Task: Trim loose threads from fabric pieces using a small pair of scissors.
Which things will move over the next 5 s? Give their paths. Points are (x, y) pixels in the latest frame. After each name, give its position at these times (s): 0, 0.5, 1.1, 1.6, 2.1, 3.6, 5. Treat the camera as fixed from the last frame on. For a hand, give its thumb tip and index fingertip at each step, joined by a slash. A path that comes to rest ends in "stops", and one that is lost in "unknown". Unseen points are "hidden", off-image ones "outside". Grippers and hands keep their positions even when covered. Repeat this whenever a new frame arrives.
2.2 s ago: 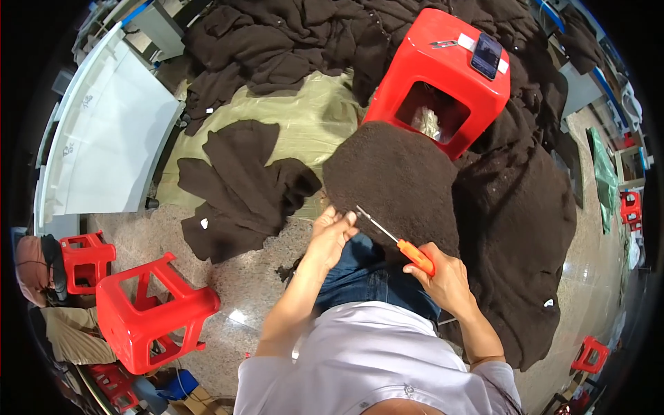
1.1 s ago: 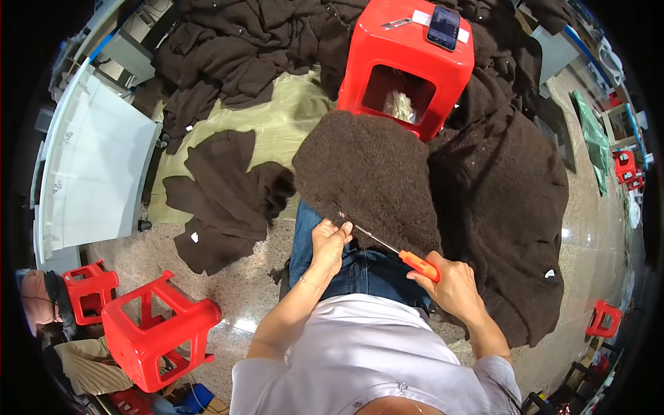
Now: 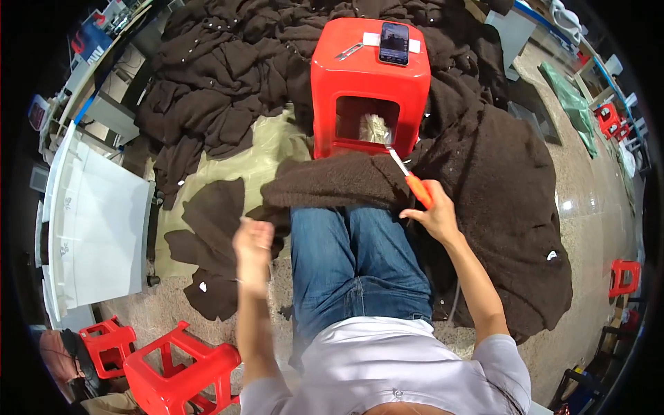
orange-handled metal trimming tool: (411, 179) (416, 172) (382, 168) (388, 189) (355, 243) (410, 255) (457, 211)
brown knit buttoned cardigan: (348, 182) (347, 178) (334, 191) (334, 192) (338, 193) (350, 194) (292, 163)
left hand: (243, 218)/(254, 222) (374, 198)/(370, 200) (254, 186)/(262, 185) (290, 215)/(287, 213) (276, 215)/(285, 215) (346, 214)/(341, 222) (179, 136)/(184, 123)
right hand: (403, 215)/(421, 186) (408, 194)/(415, 171) (392, 194)/(402, 174) (391, 215)/(401, 193) (366, 259)/(382, 248) (412, 272)/(425, 267) (450, 230)/(454, 214)

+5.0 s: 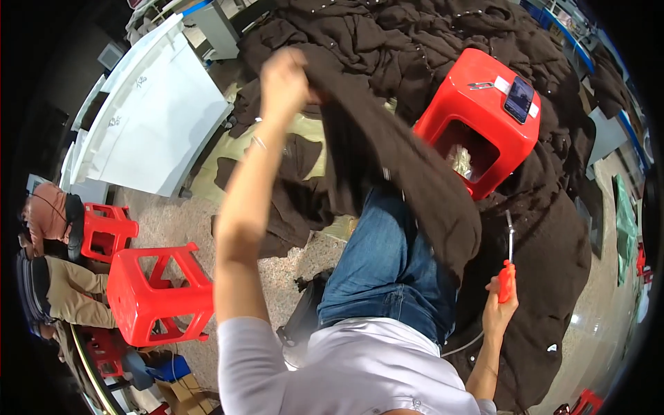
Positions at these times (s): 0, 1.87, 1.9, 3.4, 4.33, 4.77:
orange-handled metal trimming tool: (508, 266) (469, 310) (456, 308) (400, 272) (399, 283) (507, 264)
brown knit buttoned cardigan: (394, 156) (297, 188) stops
brown knit buttoned cardigan: (539, 270) (528, 234) (516, 232) (412, 221) (407, 222) (440, 233)
left hand: (301, 74)/(313, 66) (428, 86)/(451, 94) (405, 82)/(429, 89) (336, 209)/(338, 200) (343, 233)/(344, 223) (397, 238)/(392, 230)
right hand: (496, 279)/(504, 267) (460, 333)/(467, 317) (451, 332)/(457, 314) (401, 291)/(419, 287) (404, 302)/(421, 298) (495, 281)/(496, 276)

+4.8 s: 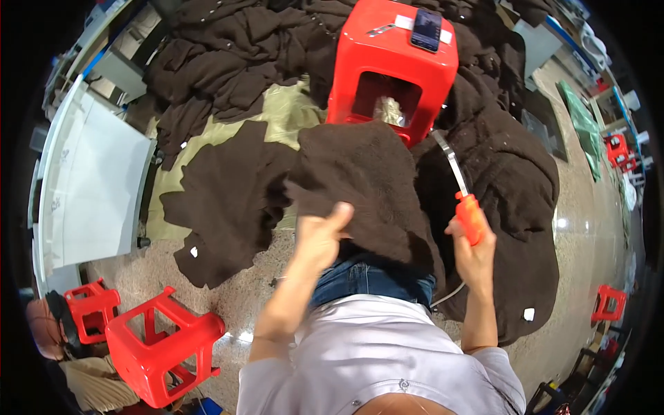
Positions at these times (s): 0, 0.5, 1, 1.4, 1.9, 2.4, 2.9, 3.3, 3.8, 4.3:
orange-handled metal trimming tool: (465, 199) (450, 197) (394, 239) (376, 264) (363, 260) (365, 260) (368, 274) (396, 259) (398, 269) (417, 283)
brown knit buttoned cardigan: (361, 192) (322, 180) (357, 188) (357, 192) (359, 193) stops
left hand: (336, 210)/(330, 203) (179, 158)/(195, 163) (315, 230)/(310, 215) (266, 223)/(268, 217) (291, 224)/(289, 214) (283, 224)/(284, 218) (278, 224)/(283, 218) (331, 239)/(325, 227) (308, 227)/(312, 227) (350, 234)/(349, 228)
right hand: (457, 221)/(457, 216) (440, 225)/(458, 210) (409, 263)/(413, 243) (384, 286)/(389, 265) (371, 280)/(383, 268) (374, 279)/(389, 268) (379, 288)/(393, 277) (401, 279)/(409, 269) (404, 287)/(417, 281) (422, 300)/(436, 292)

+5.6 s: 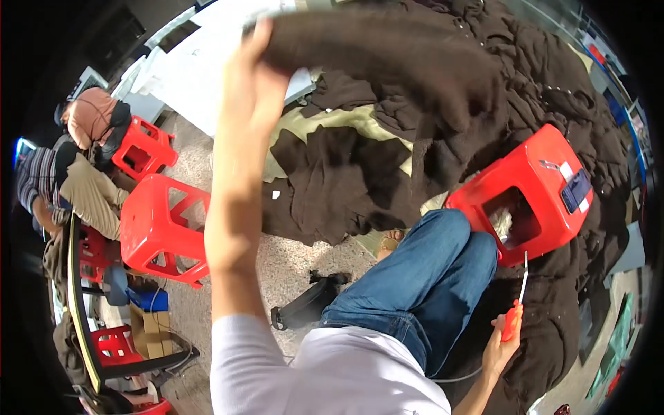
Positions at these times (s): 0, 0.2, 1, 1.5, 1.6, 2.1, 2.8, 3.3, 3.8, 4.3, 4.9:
orange-handled metal trimming tool: (517, 308) (504, 297) (433, 273) (457, 196) (454, 169) (433, 177) (434, 174) (436, 174) (435, 176) (428, 179) (428, 178)
brown knit buttoned cardigan: (415, 67) (349, 148) (335, 183) stops
left hand: (279, 32)/(289, 27) (253, 190)/(256, 186) (399, 282)/(376, 245) (397, 271)/(370, 238) (396, 271)/(369, 238) (391, 283)/(395, 253) unknown
right hand: (503, 318)/(508, 311) (491, 308)/(495, 305) (441, 290)/(447, 270) (458, 212)/(467, 196) (458, 189)/(466, 176) (444, 192)/(448, 181) (446, 190)/(448, 181) (447, 189)/(449, 182) (446, 192)/(448, 185) (441, 197)/(444, 190) (440, 198)/(444, 190)

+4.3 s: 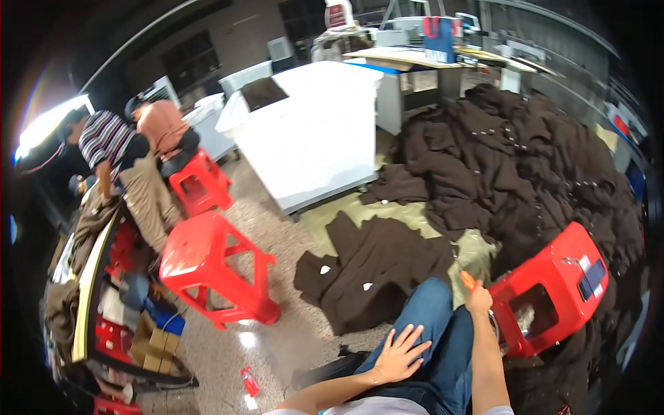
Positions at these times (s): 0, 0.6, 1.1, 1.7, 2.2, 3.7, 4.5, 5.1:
right hand: (475, 293)/(478, 287) (474, 294)/(478, 287) (476, 293)/(480, 285) (477, 289)/(479, 287) (468, 289)/(475, 290) (469, 287)/(478, 287) (471, 285)/(479, 285) (473, 279)/(480, 280)

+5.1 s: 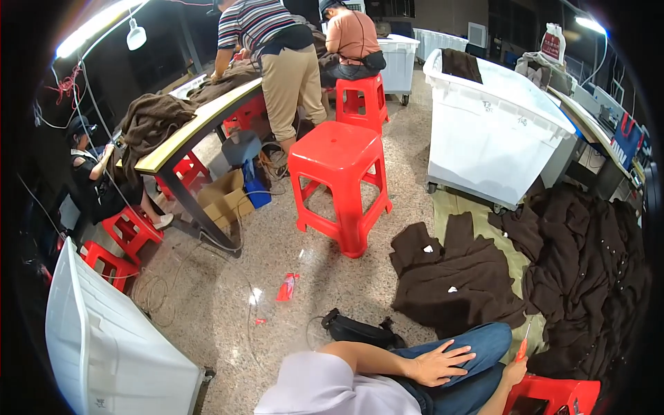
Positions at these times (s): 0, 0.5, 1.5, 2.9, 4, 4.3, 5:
left hand: (446, 381)/(464, 373) (447, 383)/(465, 374) (449, 383)/(466, 373) (336, 88)/(335, 53) (224, 93)/(208, 69) (179, 67)/(148, 52) (164, 88)/(116, 95)

